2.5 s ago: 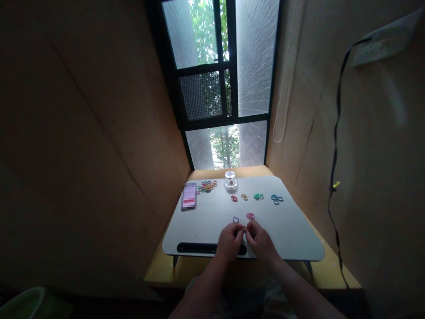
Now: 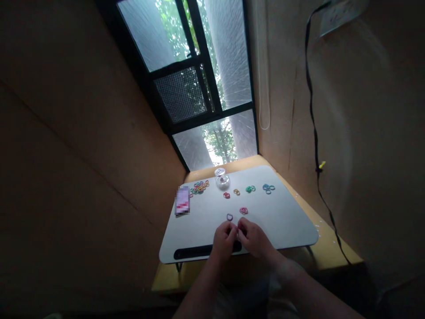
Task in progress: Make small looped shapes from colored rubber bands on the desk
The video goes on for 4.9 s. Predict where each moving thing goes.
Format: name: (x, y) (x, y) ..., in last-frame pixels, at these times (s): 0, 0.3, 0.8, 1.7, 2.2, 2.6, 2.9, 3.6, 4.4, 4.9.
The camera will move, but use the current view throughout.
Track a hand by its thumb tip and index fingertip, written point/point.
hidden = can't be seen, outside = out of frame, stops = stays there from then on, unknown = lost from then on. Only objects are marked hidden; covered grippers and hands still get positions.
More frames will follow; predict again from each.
left hand: (236, 227)/(236, 234) (234, 227)/(236, 232) (234, 228)/(235, 232) (234, 230)/(234, 233) (235, 229)/(234, 233) (233, 227)/(235, 230) (233, 228)/(235, 231) (234, 229)/(234, 232) (234, 232)/(234, 236) (235, 238)/(235, 243)
right hand: (238, 230)/(240, 233) (239, 230)/(239, 231) (237, 230)/(238, 232) (237, 232)/(239, 234) (237, 232)/(239, 232) (236, 231)/(238, 231) (237, 231)/(238, 231) (236, 231)/(238, 234) (239, 235)/(241, 237) (239, 240)/(240, 243)

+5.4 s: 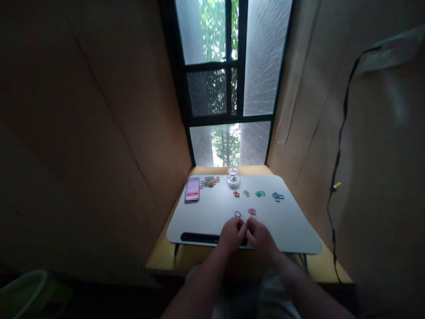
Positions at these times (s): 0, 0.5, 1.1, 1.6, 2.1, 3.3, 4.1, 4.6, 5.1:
right hand: (246, 230)/(249, 232) (248, 229)/(250, 231) (249, 228)/(251, 230) (249, 226)/(248, 227) (248, 225)/(251, 229) (248, 222)/(249, 228) (248, 225)/(247, 223) (249, 226)/(250, 227) (249, 225)/(249, 227)

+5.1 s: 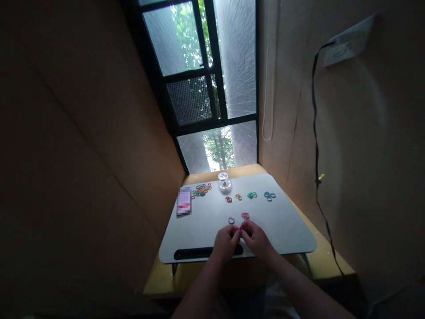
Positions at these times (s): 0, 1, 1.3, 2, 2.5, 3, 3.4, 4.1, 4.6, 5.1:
yellow rubber band: (240, 229) (240, 231) (241, 228) (239, 230) (239, 214) (240, 198) stops
left hand: (240, 231)/(242, 234) (237, 233)/(239, 234) (235, 230)/(236, 230) (238, 232)/(236, 237) (237, 233)/(236, 236) (237, 234)/(237, 236) (237, 234)/(237, 237) (238, 234)/(238, 237) (238, 234)/(238, 237) (236, 237)/(233, 241)
right hand: (242, 231)/(242, 233) (241, 230)/(242, 234) (243, 227)/(244, 231) (240, 228)/(243, 231) (241, 214)/(242, 214) (241, 197)/(242, 198) (239, 196)/(240, 197) (240, 198)/(241, 197) (245, 194)/(242, 195) (258, 210)/(261, 215)

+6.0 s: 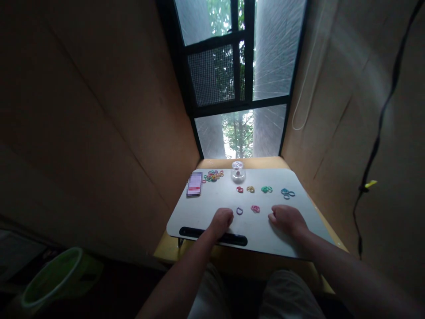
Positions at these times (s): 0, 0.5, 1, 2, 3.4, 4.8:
left hand: (232, 211)/(228, 222) (215, 191)/(213, 188) unknown
right hand: (272, 214)/(275, 218) (272, 214)/(275, 217) (273, 213)/(275, 217) (252, 224)/(255, 225) (244, 221)/(245, 222) (243, 225)/(246, 230)

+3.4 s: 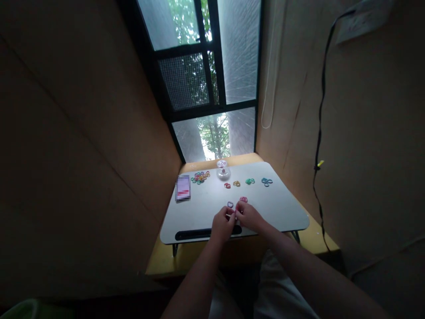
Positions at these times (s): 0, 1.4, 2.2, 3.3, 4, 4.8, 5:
right hand: (236, 212)/(237, 213) (236, 215)/(240, 219) stops

